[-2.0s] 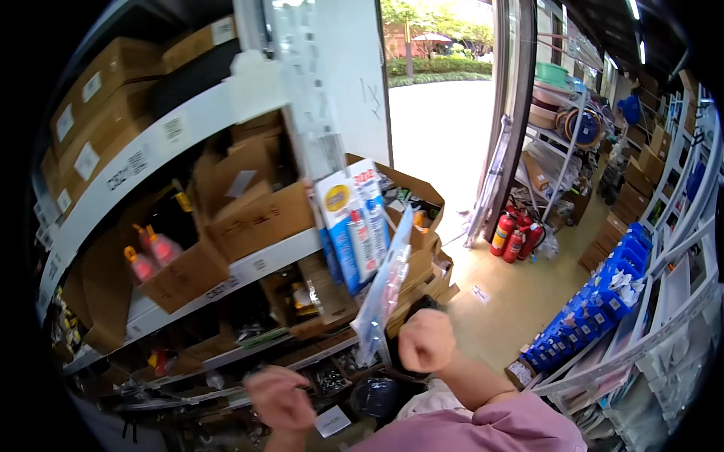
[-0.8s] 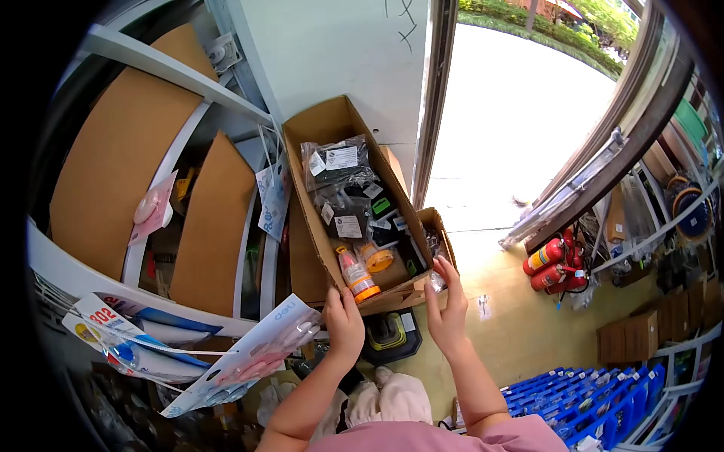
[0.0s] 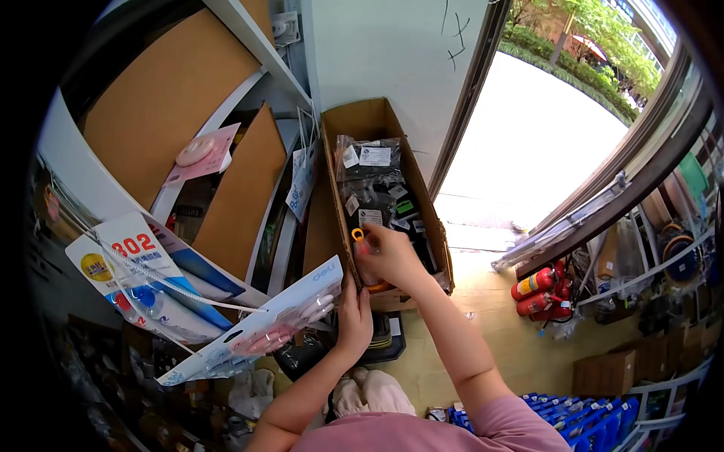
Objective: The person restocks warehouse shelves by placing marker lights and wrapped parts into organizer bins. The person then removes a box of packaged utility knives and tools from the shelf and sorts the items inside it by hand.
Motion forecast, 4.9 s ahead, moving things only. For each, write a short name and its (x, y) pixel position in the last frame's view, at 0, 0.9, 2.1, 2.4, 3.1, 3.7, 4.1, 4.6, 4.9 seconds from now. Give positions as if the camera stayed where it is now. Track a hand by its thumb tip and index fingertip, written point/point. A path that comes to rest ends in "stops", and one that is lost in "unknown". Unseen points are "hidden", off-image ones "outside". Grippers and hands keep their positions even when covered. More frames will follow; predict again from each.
clear cone-shaped case with red core and orange base: (369, 262) (416, 309) (419, 330) (410, 327) (402, 324) (383, 343) (374, 338) (374, 348) (362, 364)
bubble-wrapped case with orange base: (396, 253) (396, 253) (396, 253) (396, 253) (396, 253) (396, 253) (381, 253) (394, 255) (435, 256)
left hand: (365, 290)/(350, 266) (372, 319)/(408, 324) (411, 382)/(402, 324) (408, 378)/(390, 318) (401, 378)/(385, 321) (369, 385)/(380, 341) (374, 379)/(368, 335) (373, 392)/(366, 340) (363, 422)/(367, 354)
right hand: (365, 255)/(367, 234) (451, 289)/(445, 244) (431, 297)/(438, 277) (424, 291)/(427, 271) (411, 288)/(415, 267) (449, 243)/(447, 238) (378, 263)/(401, 247) (428, 265)/(428, 246) (472, 293)/(429, 271)

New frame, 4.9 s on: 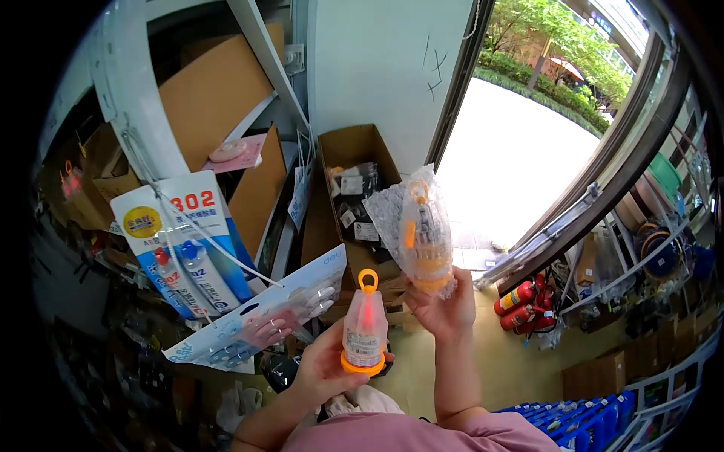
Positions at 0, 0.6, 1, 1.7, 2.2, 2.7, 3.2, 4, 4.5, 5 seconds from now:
clear cone-shaped case with red core and orange base: (365, 328) (197, 353) (96, 310) hidden hidden (68, 147) (93, 156) stops
bubble-wrapped case with orange base: (421, 234) (260, 316) (119, 338) (109, 345) (177, 342) (235, 320) (262, 307) (252, 319) (249, 316) (258, 314)
left hand: (368, 382)/(369, 320) (197, 425)/(173, 340) (98, 360)/(84, 303) unknown
right hand: (452, 267)/(416, 252) (324, 349)/(268, 317) (176, 390)/(149, 342) (158, 404)/(137, 350) (229, 402)/(198, 342) (276, 376)/(245, 322) (292, 356)/(266, 307) (273, 372)/(249, 325) (267, 375)/(250, 334) (270, 378)/(250, 326)

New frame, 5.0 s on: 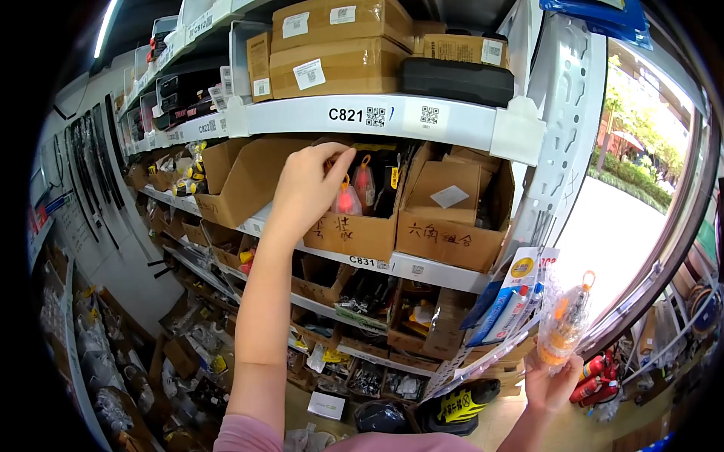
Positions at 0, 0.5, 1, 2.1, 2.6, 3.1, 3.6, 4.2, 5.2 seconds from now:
bubble-wrapped case with orange base: (565, 322) (550, 326) (481, 353) (560, 346) (547, 306) (527, 321) stops
bubble-wrapped case with orange base: hidden hidden hidden (506, 261) (506, 261) (506, 261) (507, 255) (539, 223) (571, 256)
left hand: (350, 157)/(347, 159) (384, 264)/(384, 236) (471, 407)/(481, 358) (559, 362)/(551, 347) (540, 356)/(528, 341) (550, 336)/(554, 329) (545, 322)/(549, 313) (562, 309)/(565, 297) (563, 254)/(540, 250)
right hand: (572, 352)/(558, 330) (560, 363)/(547, 333) (481, 401)/(519, 371) (575, 350)/(579, 323) (550, 314)/(554, 299) (554, 283)/(546, 271) (504, 259)/(505, 259) (546, 213)/(536, 212) (575, 267)/(567, 245)

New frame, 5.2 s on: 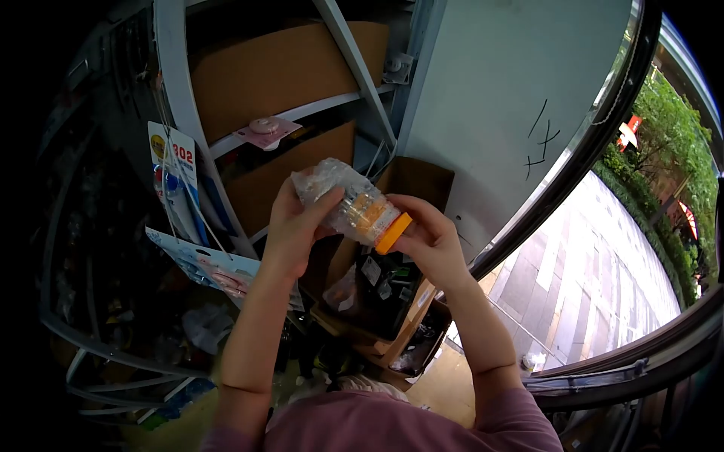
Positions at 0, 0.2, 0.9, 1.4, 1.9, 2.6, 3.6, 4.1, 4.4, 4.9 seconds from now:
bubble-wrapped case with orange base: (356, 207) (366, 197) (402, 197) (367, 229) (384, 202) (399, 206) (412, 194) (411, 179) (399, 193) (374, 219)
left hand: (339, 194)/(319, 172) (367, 227)/(314, 172) (397, 276)/(401, 264) (326, 162)/(335, 166) (387, 226)/(395, 208) (392, 195)/(384, 192) (389, 163)/(382, 167) (388, 167)/(400, 189) (386, 167)/(388, 166) (373, 234)/(369, 199)
right hand: (391, 245)/(391, 193) (394, 245)/(406, 207) (405, 250)/(435, 231) (397, 284)/(421, 256) (394, 265)/(420, 242) (416, 205)/(411, 207) (447, 179)/(446, 178) (461, 155)/(451, 160) (442, 190)/(438, 195) (392, 261)/(399, 252)

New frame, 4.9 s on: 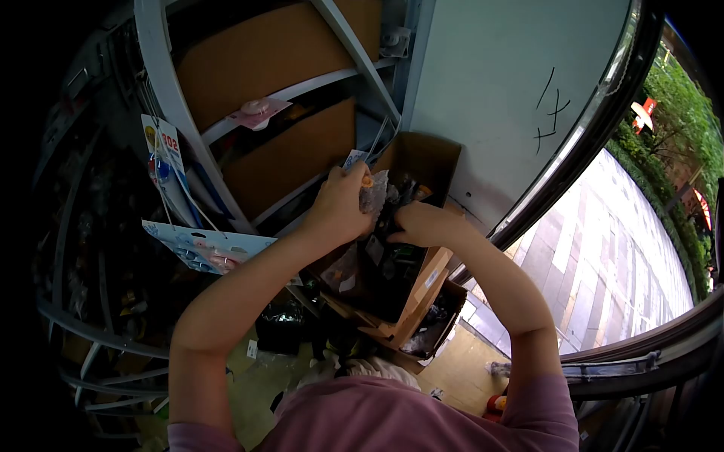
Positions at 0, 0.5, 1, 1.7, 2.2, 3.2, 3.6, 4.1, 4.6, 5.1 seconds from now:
bubble-wrapped case with orange base: (371, 194) (363, 211) hidden hidden hidden hidden hidden hidden hidden hidden
bubble-wrapped case with orange base: hidden hidden hidden (419, 193) (425, 183) (414, 230) (396, 220) (402, 216) (402, 230) (404, 243)
black tools in labeled plastic bag: (378, 246) (394, 214) (405, 176) (396, 183) (396, 183) hidden hidden hidden hidden hidden
left hand: (372, 211)/(366, 175) (365, 219)/(353, 184) (366, 252)/(371, 237) (386, 257)/(389, 238) (379, 256)/(383, 241) (408, 216)/(424, 222) (386, 204)/(397, 208) (379, 210)/(385, 202) (380, 227)/(381, 221) (390, 243)/(390, 234)
right hand: (395, 240)/(402, 230) (407, 214)/(414, 209) (421, 179)/(431, 181) (419, 182)/(424, 175) (421, 194)/(423, 187) (433, 235)/(435, 212) (424, 210)/(424, 202) (434, 198)/(438, 193) (433, 226)/(424, 221) (438, 224)/(427, 220)

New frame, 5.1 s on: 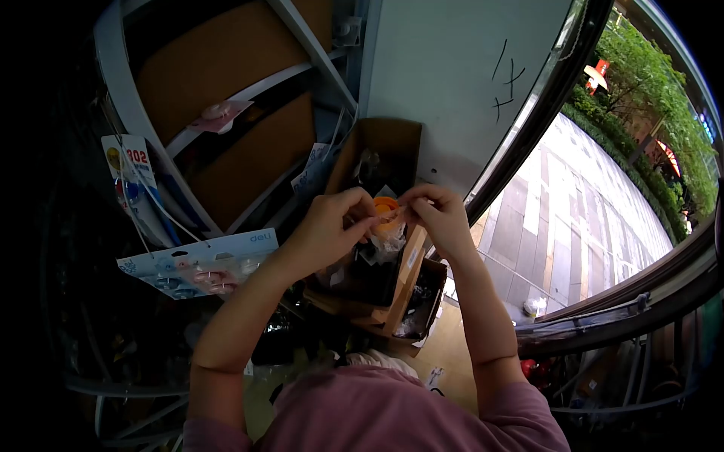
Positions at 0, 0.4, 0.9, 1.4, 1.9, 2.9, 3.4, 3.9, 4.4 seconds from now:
bubble-wrapped case with orange base: (385, 224) (383, 225) (376, 220) (380, 224) (383, 235) (380, 208) (387, 205) (361, 230) (346, 236)
left hand: (372, 226)/(371, 216) (380, 239)/(385, 201) (380, 252)/(385, 238) (383, 250)/(355, 191) (378, 246)/(377, 199) (380, 238)/(380, 220) (377, 224)/(382, 204) (359, 240)/(347, 219) (362, 277)/(367, 271)
right hand: (415, 200)/(403, 198) (423, 207)/(416, 188) (406, 205)/(400, 196) (407, 207)/(399, 207) (418, 225)/(413, 203) (407, 153)/(396, 150) (401, 163)/(381, 152) (401, 237)/(389, 222) (412, 241)/(408, 233)

